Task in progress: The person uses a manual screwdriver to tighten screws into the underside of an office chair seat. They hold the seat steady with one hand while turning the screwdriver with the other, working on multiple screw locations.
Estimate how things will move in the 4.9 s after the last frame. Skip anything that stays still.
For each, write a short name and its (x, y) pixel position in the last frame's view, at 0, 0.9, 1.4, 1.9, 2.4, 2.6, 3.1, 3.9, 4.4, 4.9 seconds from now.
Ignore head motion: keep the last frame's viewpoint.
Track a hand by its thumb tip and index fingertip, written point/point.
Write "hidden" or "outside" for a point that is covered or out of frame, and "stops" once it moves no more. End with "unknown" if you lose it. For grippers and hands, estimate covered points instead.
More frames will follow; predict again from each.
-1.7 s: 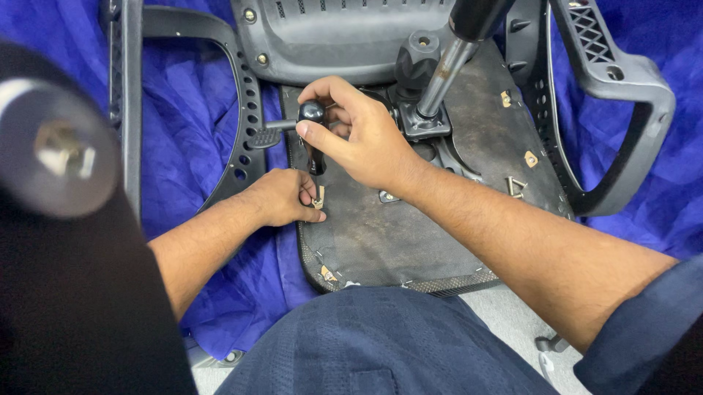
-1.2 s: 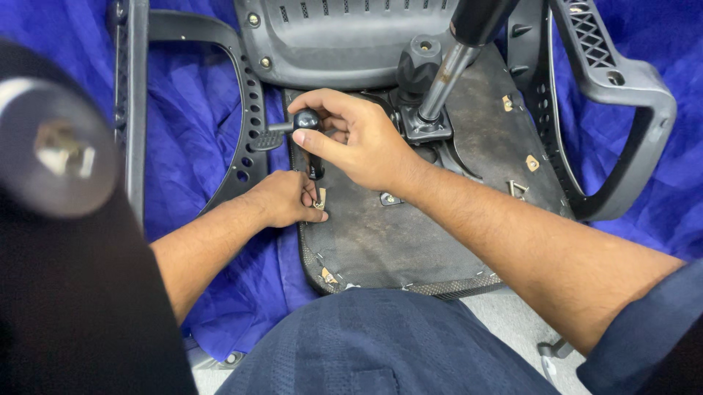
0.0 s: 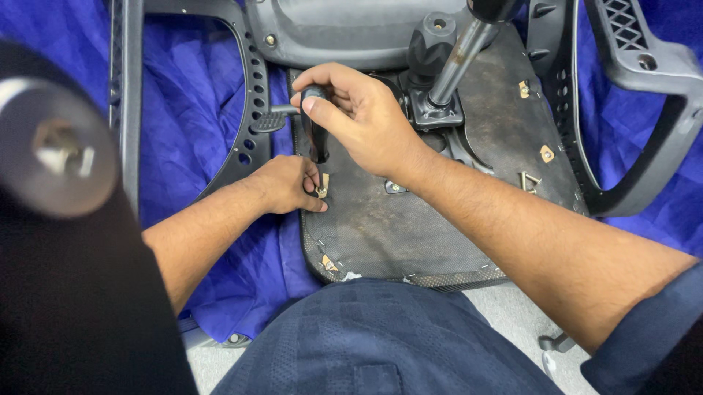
black-handled screwdriver: (317, 136) (316, 137) (316, 141) (321, 143) (324, 140) (326, 141) (326, 142) (320, 147) stops
left hand: (320, 215)/(311, 190) (319, 215)/(308, 193) (319, 215)/(307, 189) (324, 209)/(307, 195) (324, 202)/(309, 191) (324, 203)/(309, 192) (325, 203)/(312, 190) (326, 198)/(311, 196) stops
right hand: (309, 105)/(295, 89) (309, 109)/(298, 79) (308, 109)/(295, 92) (299, 123)/(294, 89) (302, 111)/(305, 85) (307, 107)/(306, 90) (308, 110)/(308, 93) (298, 122)/(300, 101) (295, 128)/(309, 133) (302, 131)/(309, 118)

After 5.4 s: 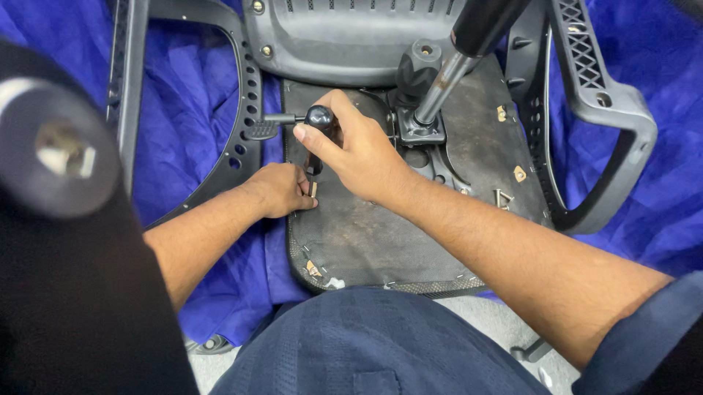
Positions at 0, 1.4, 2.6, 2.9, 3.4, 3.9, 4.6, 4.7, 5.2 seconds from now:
right hand: (301, 133)/(318, 126) (299, 151)/(298, 107) (288, 145)/(304, 116) (292, 139)/(307, 123) (301, 126)/(296, 97) (291, 153)/(275, 98) (299, 123)/(286, 93) (307, 123)/(293, 105) (301, 130)/(325, 118)

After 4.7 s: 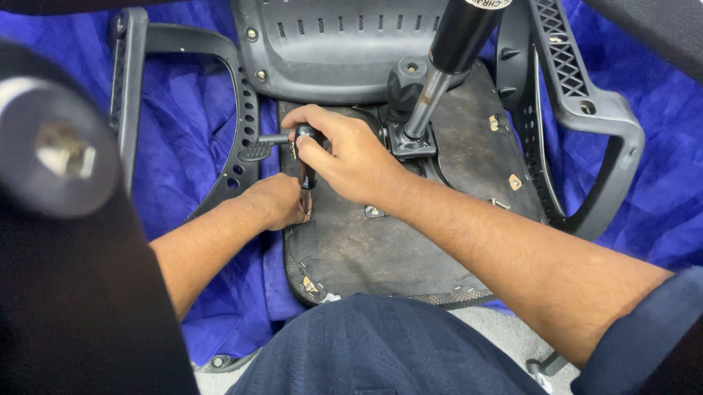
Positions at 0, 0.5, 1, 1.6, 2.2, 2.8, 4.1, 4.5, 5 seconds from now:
black-handled screwdriver: (306, 168) (312, 172) (315, 171) (312, 169) (319, 168) (330, 169) (333, 175) (331, 175) (321, 177)
left hand: (302, 219)/(298, 212) (303, 220)/(301, 214) (303, 224)/(298, 215) (304, 229)/(296, 213) (301, 234)/(296, 211) (302, 219)/(299, 213) (302, 213)/(296, 209) (303, 211)/(298, 210) (305, 201)/(299, 210)
right hand: (299, 142)/(286, 124) (295, 148)/(319, 136) (312, 161)/(324, 138) (302, 158)/(306, 146) (323, 172)/(311, 149) (332, 171)/(326, 147) (338, 177)/(327, 153) (336, 180)/(327, 155) (304, 166)/(300, 124)

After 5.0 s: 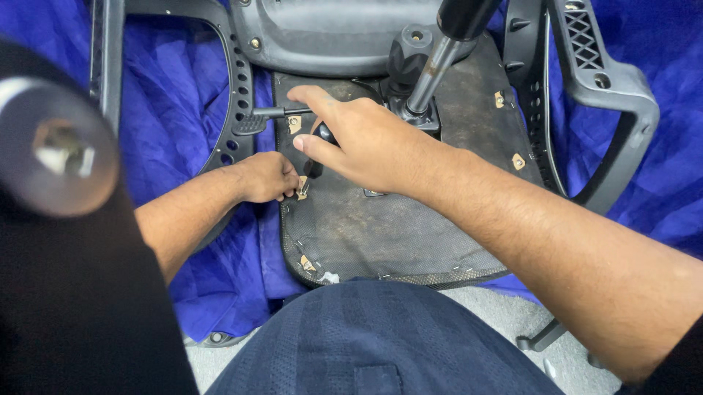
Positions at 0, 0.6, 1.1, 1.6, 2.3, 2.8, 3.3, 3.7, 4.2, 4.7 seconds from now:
left hand: (299, 183)/(294, 192) (306, 183)/(292, 188) (304, 188)/(285, 201) (297, 183)/(294, 184) (311, 173)/(296, 195) (305, 179)/(291, 188) (307, 176)/(290, 197) (304, 189)/(284, 201) (312, 178)/(295, 197) (307, 181)/(288, 199)
right hand: (301, 143)/(295, 97) (322, 168)/(318, 149) (321, 172)/(318, 154) (322, 170)/(316, 149) (312, 175)/(297, 142) (307, 173)/(302, 135) (326, 171)/(307, 142) (322, 172)/(315, 148) (323, 169)/(313, 143) (317, 171)/(315, 134)

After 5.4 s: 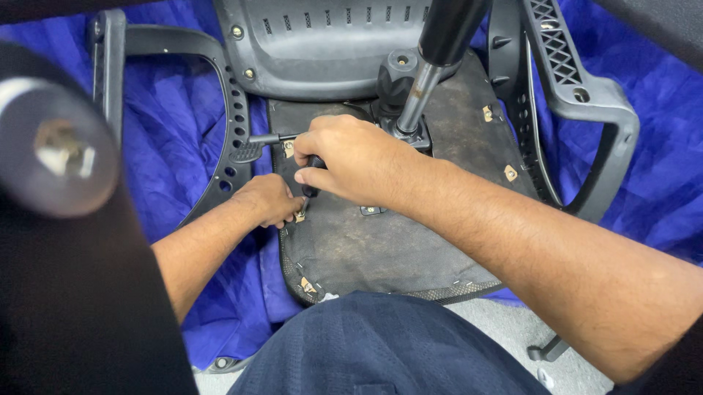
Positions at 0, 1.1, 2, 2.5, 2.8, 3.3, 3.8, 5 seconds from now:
left hand: (305, 203)/(289, 219) (302, 187)/(295, 212) (301, 190)/(290, 215) (303, 206)/(290, 218) stops
right hand: (306, 181)/(309, 166) (314, 169)/(328, 157) (306, 188)/(311, 157) (321, 192)/(318, 173) (324, 193)/(319, 176) (332, 193)/(318, 174) (331, 194)/(307, 169) (326, 188)/(321, 160)

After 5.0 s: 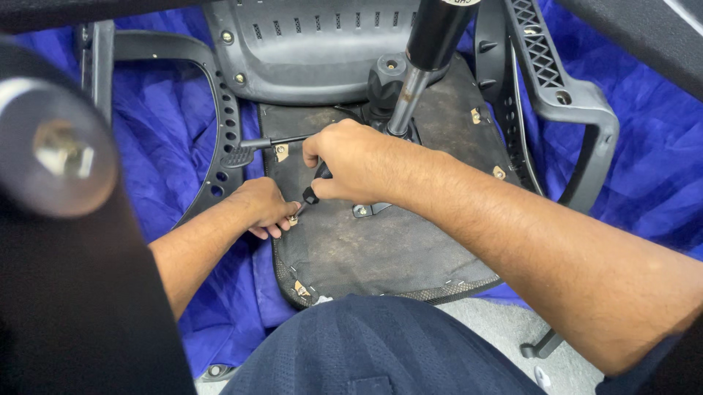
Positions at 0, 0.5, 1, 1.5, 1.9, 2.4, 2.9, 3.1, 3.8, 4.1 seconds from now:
right hand: (324, 190)/(318, 162) (314, 191)/(319, 175) (322, 191)/(310, 164) (315, 177)/(324, 164) (319, 183)/(326, 165) (331, 184)/(316, 174) (320, 192)/(301, 163) (321, 195)/(310, 170) (328, 192)/(319, 168) (335, 192)/(316, 169)

